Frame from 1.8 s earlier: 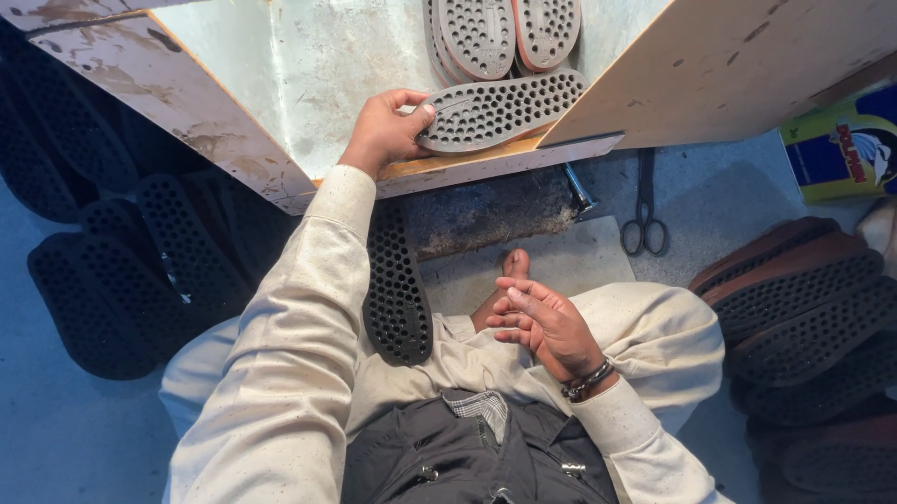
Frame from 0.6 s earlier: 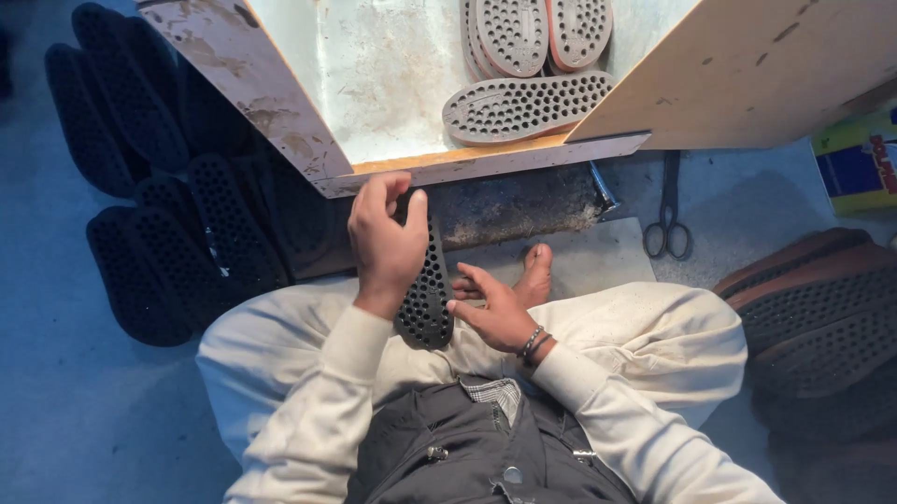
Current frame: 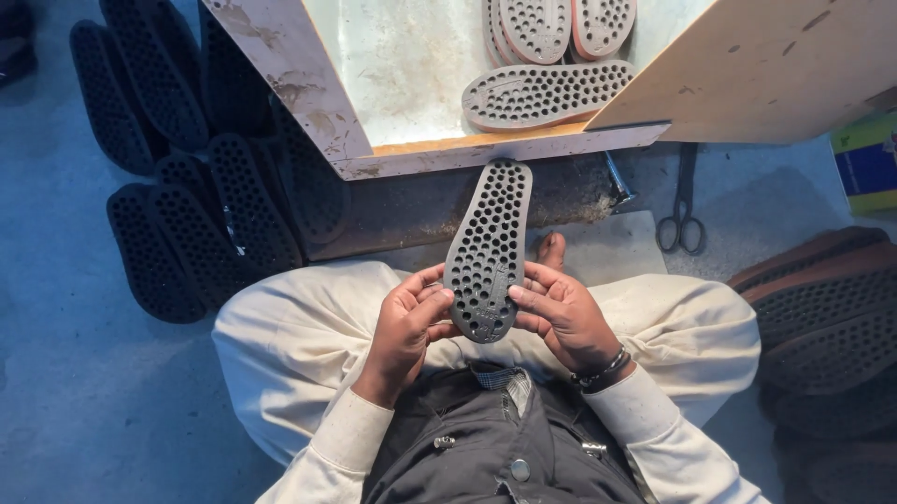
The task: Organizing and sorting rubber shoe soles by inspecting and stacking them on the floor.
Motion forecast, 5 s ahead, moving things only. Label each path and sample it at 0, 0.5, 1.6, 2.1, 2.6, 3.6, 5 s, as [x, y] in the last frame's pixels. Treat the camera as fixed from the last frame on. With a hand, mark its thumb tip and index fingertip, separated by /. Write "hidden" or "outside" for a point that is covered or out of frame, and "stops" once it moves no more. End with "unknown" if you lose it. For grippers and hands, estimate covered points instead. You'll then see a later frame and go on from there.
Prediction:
perforated rubber sole with brown edge: [489, 249] [476, 261] [457, 352] [463, 341] [463, 322] [468, 288] [471, 250]
left hand: [450, 294]/[452, 267] [442, 301]/[448, 276] [439, 429]/[436, 404] [431, 405]/[444, 398] [432, 387]/[445, 382] [457, 367]/[446, 344] [227, 463]/[219, 443]
right hand: [508, 289]/[499, 263] [503, 292]/[493, 268] [476, 422]/[473, 376] [514, 332]/[495, 323] [509, 286]/[501, 290] [488, 322]/[481, 299] [239, 446]/[215, 431]

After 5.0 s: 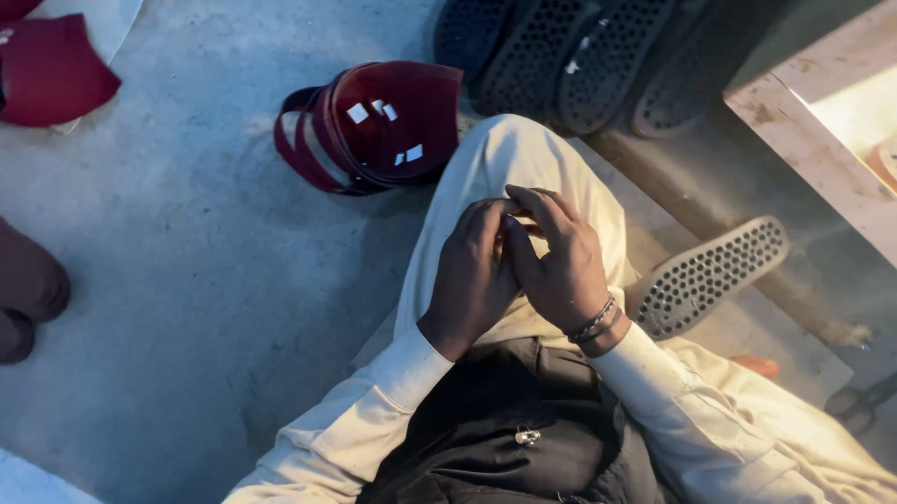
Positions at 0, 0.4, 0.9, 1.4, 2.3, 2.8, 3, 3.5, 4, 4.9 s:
stack of red shoe uppers: [371, 126] [371, 126] [361, 117] [574, 124] [722, 292] [661, 269] [672, 269] [686, 273] [729, 283] outside
left hand: [517, 227]/[523, 204] [354, 178]/[277, 169] [329, 124]/[294, 105] [500, 193]/[474, 170] [693, 346]/[661, 280] [601, 315]/[592, 282] [619, 325]/[614, 279] [627, 327]/[624, 275] [629, 333]/[630, 293] [880, 230]/[852, 237]
right hand: [510, 223]/[509, 191] [391, 205]/[378, 171] [394, 176]/[392, 206] [571, 187]/[577, 174] [734, 314]/[729, 293] [660, 304]/[663, 292] [656, 309]/[664, 296] [661, 312]/[671, 295] [704, 321]/[719, 304] outside

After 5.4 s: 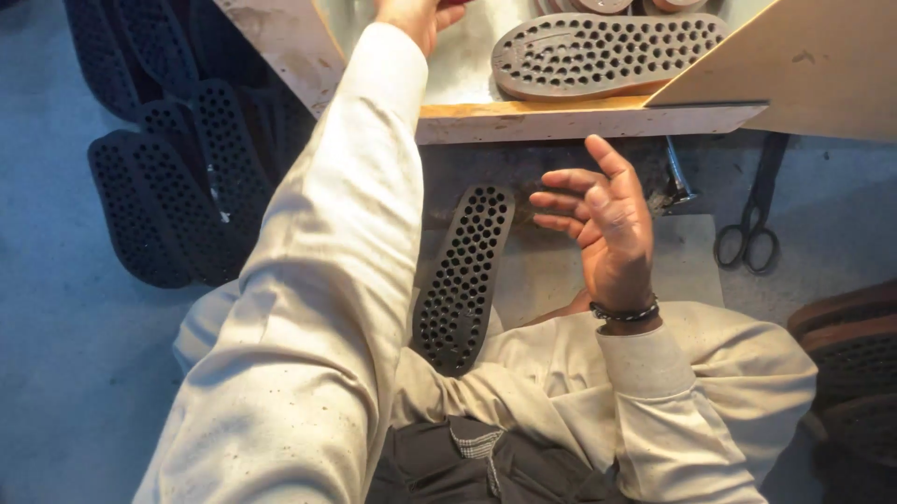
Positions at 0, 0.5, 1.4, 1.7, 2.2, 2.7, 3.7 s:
perforated rubber sole with brown edge: [462, 277] [462, 277] [519, 211] [499, 14] [469, 7] [474, 10] [479, 11]
right hand: [595, 195]/[590, 142] [529, 209]/[524, 188] [550, 225]/[585, 170] [584, 213]/[590, 168] [579, 204]/[581, 162] [574, 205]/[576, 164] [786, 157]/[800, 130]

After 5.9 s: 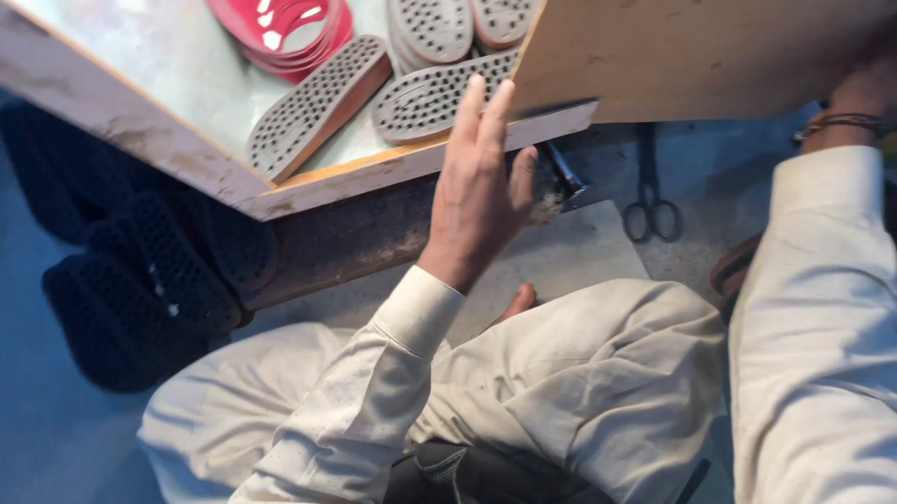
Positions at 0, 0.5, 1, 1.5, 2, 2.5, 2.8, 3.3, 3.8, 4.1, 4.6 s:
brown wooden cabinet door: [687, 56] [642, 36] [591, 2] [555, 4] [390, 70] [418, 63] stops
left hand: [527, 152]/[504, 85] [606, 81]/[577, 30] [797, 132]/[799, 33] [833, 111]/[832, 32] [676, 157]/[638, 81] [568, 254]/[563, 169] [595, 351]/[633, 262] [686, 436]/[754, 327] [706, 472]/[756, 371] [699, 477]/[774, 388] outside/[828, 431]
right hand: outside/[894, 47] outside outside outside [669, 46]/[681, 17] [564, 197]/[557, 171] [615, 277]/[600, 245] [743, 346]/[698, 311] [767, 385]/[698, 380] [751, 432]/[724, 366] [841, 430]/[776, 415]

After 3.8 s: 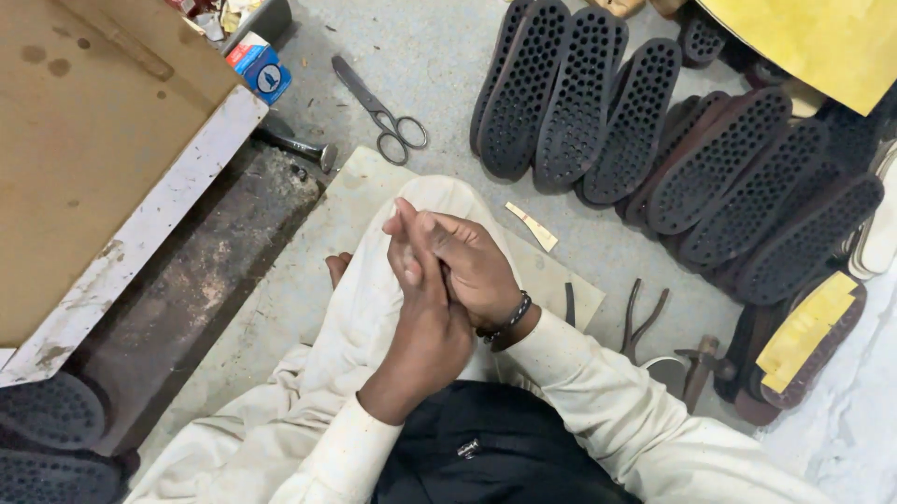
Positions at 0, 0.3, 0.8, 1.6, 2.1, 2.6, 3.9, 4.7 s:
dark perforated rubber sole: [523, 88] [523, 88] [523, 88] [524, 86] [529, 76] [460, 55] [351, 97] [367, 86]
dark perforated rubber sole: [579, 98] [579, 98] [579, 98] [585, 93] [593, 86] [560, 70] [497, 52] [483, 72]
left hand: [451, 297]/[415, 204] [451, 303]/[430, 207] [525, 291]/[524, 205] [491, 143]/[465, 145] [503, 125]/[501, 126] [450, 127]/[444, 117] [354, 196]/[377, 174] [371, 175]/[370, 152]
right hand: [425, 208]/[392, 238] [433, 248]/[408, 214] [554, 196]/[518, 217] [568, 169]/[596, 166] [596, 154]/[604, 154] [573, 171]/[575, 170] [524, 173]/[499, 150] [509, 182]/[511, 169]

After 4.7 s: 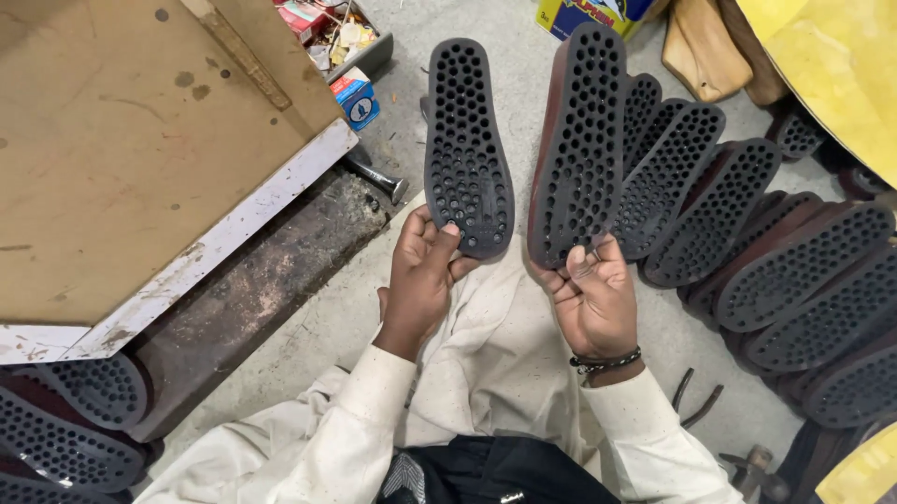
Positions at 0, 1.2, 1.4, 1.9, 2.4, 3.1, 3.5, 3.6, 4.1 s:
dark perforated rubber sole: [467, 148] [455, 164] [456, 162] [450, 154] [440, 126] [447, 108] stops
dark perforated rubber sole: [577, 147] [548, 166] [548, 165] [551, 153] [535, 123] [516, 113] [522, 119] stops
left hand: [450, 229]/[451, 205] [439, 226]/[441, 207] [440, 224]/[441, 207] [438, 218]/[439, 200] [433, 179]/[426, 164] [436, 168]/[404, 150] [547, 202]/[540, 185] [578, 232]/[571, 216] [574, 252]/[556, 244]
right hand: [581, 254]/[585, 242] [550, 248]/[565, 235] [550, 245]/[565, 232] [554, 238]/[565, 226] [538, 183]/[549, 176] [513, 178]/[545, 176] [575, 256]/[582, 248] [603, 258]/[622, 254] [638, 245]/[684, 238]

